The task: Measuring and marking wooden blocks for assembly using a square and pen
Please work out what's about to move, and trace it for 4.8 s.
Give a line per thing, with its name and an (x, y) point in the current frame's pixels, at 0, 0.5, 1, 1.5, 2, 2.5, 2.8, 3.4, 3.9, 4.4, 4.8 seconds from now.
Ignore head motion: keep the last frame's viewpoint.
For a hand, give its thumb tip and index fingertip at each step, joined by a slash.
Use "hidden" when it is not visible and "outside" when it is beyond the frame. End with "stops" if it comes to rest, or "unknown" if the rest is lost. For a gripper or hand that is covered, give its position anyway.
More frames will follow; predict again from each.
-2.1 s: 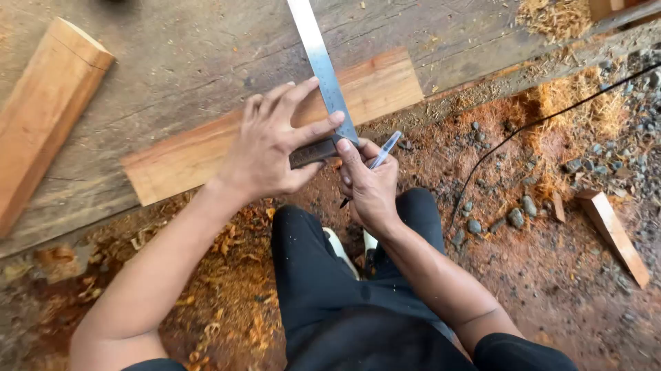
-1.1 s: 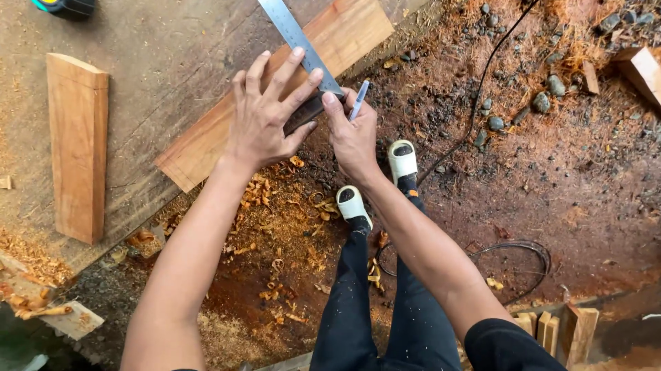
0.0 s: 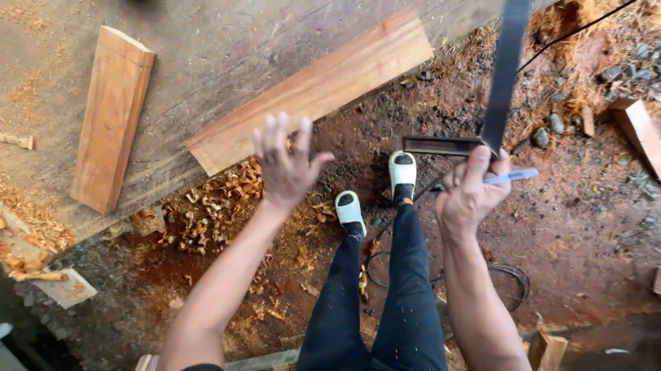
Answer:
steel try square: (503, 82) (352, 42) (350, 40) (354, 41) (353, 39) (346, 38) (346, 38) (350, 39) (349, 39) (346, 47) (354, 51)
ballpoint pen: (506, 177) (407, 120) (397, 112) (399, 110) (401, 109) (413, 134) (415, 146) (401, 110) (451, 126) (432, 132) (407, 107)
long narrow wooden plank: (310, 91) (310, 91) (321, 86) (321, 87) (321, 85) (320, 85) (319, 86) (318, 86) (313, 90) (301, 104) (306, 100)
left hand: (334, 154)/(310, 119) (376, 131)/(376, 82) (357, 118)/(371, 78) (360, 118)/(372, 79) (358, 117)/(372, 79) (362, 116)/(370, 78) (365, 119)/(368, 81) (357, 119)/(368, 81) (358, 118)/(370, 81) (363, 125)/(367, 87) (364, 121)/(372, 84)
right hand: (489, 149)/(485, 147) (378, 112)/(371, 106) (371, 103)/(366, 101) (375, 100)/(369, 99) (376, 99)/(369, 102) (401, 134)/(388, 137) (404, 147)/(389, 146) (373, 106)/(368, 107) (439, 121)/(428, 126) (427, 135)/(426, 118) (381, 116)/(386, 101)

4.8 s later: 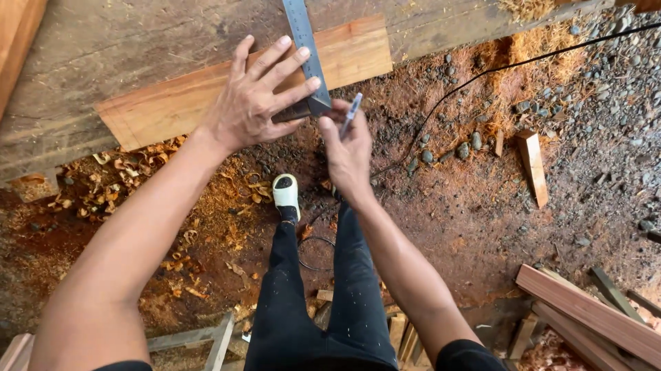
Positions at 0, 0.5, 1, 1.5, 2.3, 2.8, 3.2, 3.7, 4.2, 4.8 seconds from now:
steel try square: (305, 43) (307, 46) (308, 48) (307, 47) (300, 35) (299, 36) (302, 35) (305, 30) (299, 29) (326, 28)
ballpoint pen: (350, 116) (337, 111) (337, 110) (336, 109) (343, 74) (347, 96) (361, 115) (373, 115) (342, 93) (363, 115)
long narrow wooden plank: (246, 85) (247, 80) (247, 81) (246, 79) (238, 83) (235, 84) (238, 82) (242, 82) (234, 87) (219, 97)
left hand: (306, 119)/(319, 84) (302, 121)/(316, 84) (302, 118)/(317, 82) (300, 115)/(317, 82) (295, 118)/(316, 78) (298, 118)/(315, 78) (301, 117)/(316, 78) (302, 117)/(319, 77) (302, 116)/(317, 78) (295, 111)/(271, 44)
right hand: (323, 121)/(330, 105) (315, 106)/(314, 100) (314, 107)/(314, 101) (313, 104)/(315, 99) (338, 81)/(340, 64) (340, 100)/(338, 89) (354, 114)/(351, 109) (368, 113)/(362, 112) (340, 97)/(334, 88) (339, 109)/(332, 111)

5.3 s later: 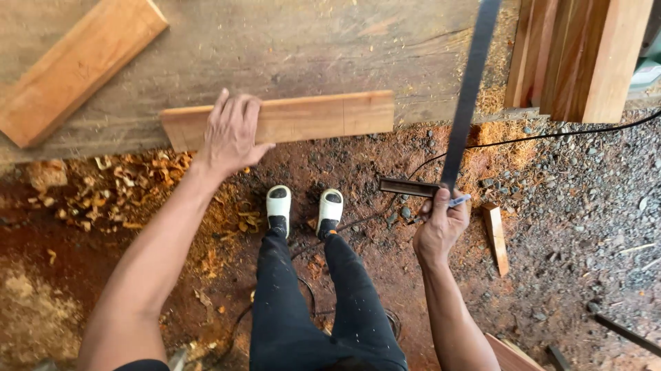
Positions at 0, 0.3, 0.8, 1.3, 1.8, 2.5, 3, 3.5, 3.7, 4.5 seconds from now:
steel try square: (464, 115) (401, 101) (324, 64) (323, 71) (322, 73) (322, 74) (321, 69) (320, 68) (321, 68) (317, 64)
ballpoint pen: (455, 202) (414, 180) (351, 132) (351, 132) (350, 132) (351, 132) (352, 134) (350, 134) (350, 134) (370, 129)
long narrow wooden plank: (279, 118) (277, 128) (292, 117) (290, 114) (289, 115) (290, 114) (289, 115) (288, 114) (287, 114) (279, 117)
left hand: (271, 142)/(259, 104) (262, 126)/(263, 126) (329, 150)/(340, 99) (316, 134)/(336, 108) (318, 132)/(336, 109) (319, 131)/(337, 108) (318, 131)/(337, 109) (319, 132)/(337, 109) (319, 130)/(337, 109) (317, 132)/(329, 113)
right hand: (447, 190)/(441, 187) (400, 169)/(394, 169) (337, 121)/(332, 124) (333, 121)/(333, 120) (332, 122)/(330, 121) (332, 121)/(332, 120) (331, 125)/(333, 122) (332, 124)/(333, 120) (331, 125)/(333, 120) (368, 132)/(368, 118)

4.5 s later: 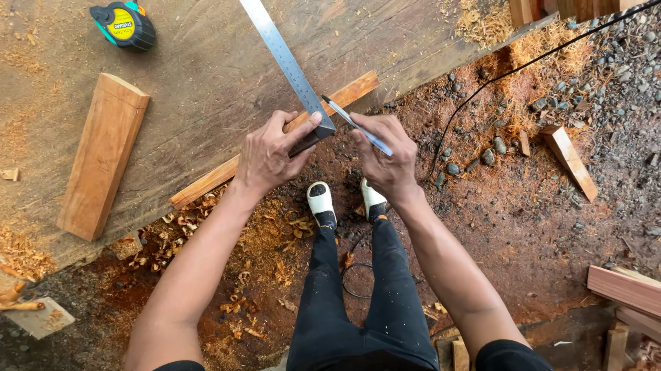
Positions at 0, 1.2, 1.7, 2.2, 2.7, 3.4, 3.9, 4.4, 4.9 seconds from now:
steel try square: (291, 72) (295, 71) (298, 73) (296, 52) outside stops
ballpoint pen: (357, 126) (372, 136) (375, 155) (368, 103) outside (329, 185) (236, 345) outside outside
long narrow wooden plank: (275, 140) (276, 138) (276, 138) (265, 150) stops
short tapered wooden block: (102, 157) (102, 157) (102, 157) (102, 157) (109, 216) outside outside outside outside
left hand: (313, 143)/(317, 119) (313, 141)/(321, 116) (314, 140)/(321, 116) (205, 127)/(202, 125) (135, 233)/(85, 234) outside outside outside outside
right hand: (357, 130)/(351, 115) (367, 133)/(356, 126) (363, 152)/(356, 145) (342, 120)/(345, 125) (408, 5)/(445, 6) (309, 214)/(301, 190) (241, 353)/(242, 345) outside outside

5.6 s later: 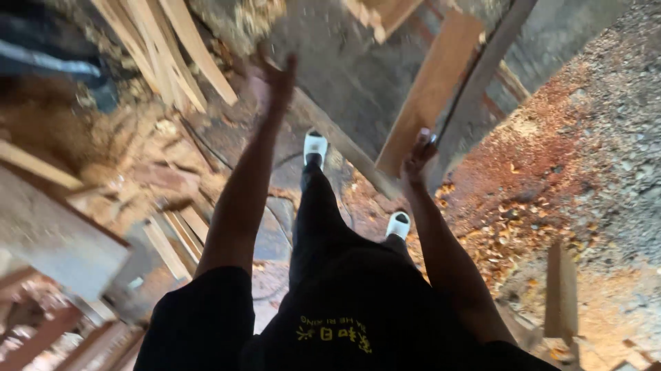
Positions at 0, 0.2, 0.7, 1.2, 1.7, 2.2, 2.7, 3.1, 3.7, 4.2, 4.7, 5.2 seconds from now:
ballpoint pen: (432, 138) (428, 124) (423, 150) (507, 353) outside outside outside outside outside outside outside outside
short tapered wooden block: (430, 95) (430, 82) (437, 49) (437, 49) hidden hidden hidden hidden hidden hidden hidden hidden
wide red-edged wooden board: hidden outside outside (572, 242) outside outside outside outside outside outside outside outside
left hand: (294, 55)/(259, 40) outside outside (504, 303)/(506, 265) outside outside outside outside outside outside outside outside
right hand: (422, 136)/(415, 146) (424, 116)/(415, 123) (416, 138)/(416, 125) (499, 320)/(558, 322) outside outside outside outside outside outside outside outside

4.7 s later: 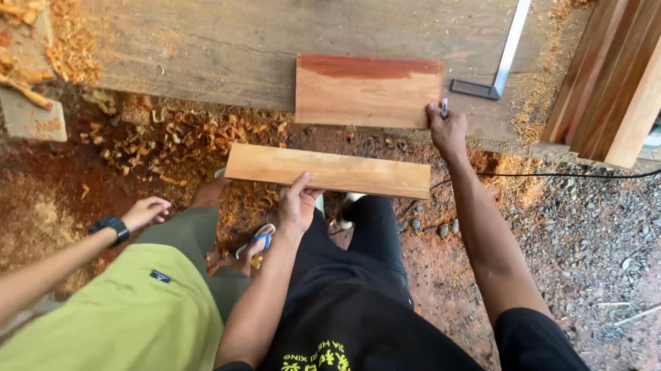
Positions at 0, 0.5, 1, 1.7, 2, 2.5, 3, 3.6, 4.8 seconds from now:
ballpoint pen: (444, 108) (460, 186) (438, 127) (453, 164) (450, 166) (456, 164) (453, 165) hidden hidden
long narrow wooden plank: (327, 171) (356, 163) (365, 95) (369, 91) (382, 93) (388, 86) (377, 89) (394, 83) (395, 76)
wide red-edged wooden board: (369, 92) (364, 109) stops
left hand: (307, 176)/(303, 172) (352, 179)/(348, 167) (290, 129)/(278, 112) (304, 146)/(292, 130) (302, 143)/(299, 138) (300, 145)/(297, 132) (297, 135)/(295, 132) stops
right hand: (426, 108)/(425, 121) (420, 201)/(439, 153) (412, 145)/(425, 108) (432, 146)/(452, 139) (436, 147)/(441, 143) (446, 143)/(444, 152) (441, 141)/(449, 139) (448, 142)/(443, 139) (461, 135)/(459, 131)

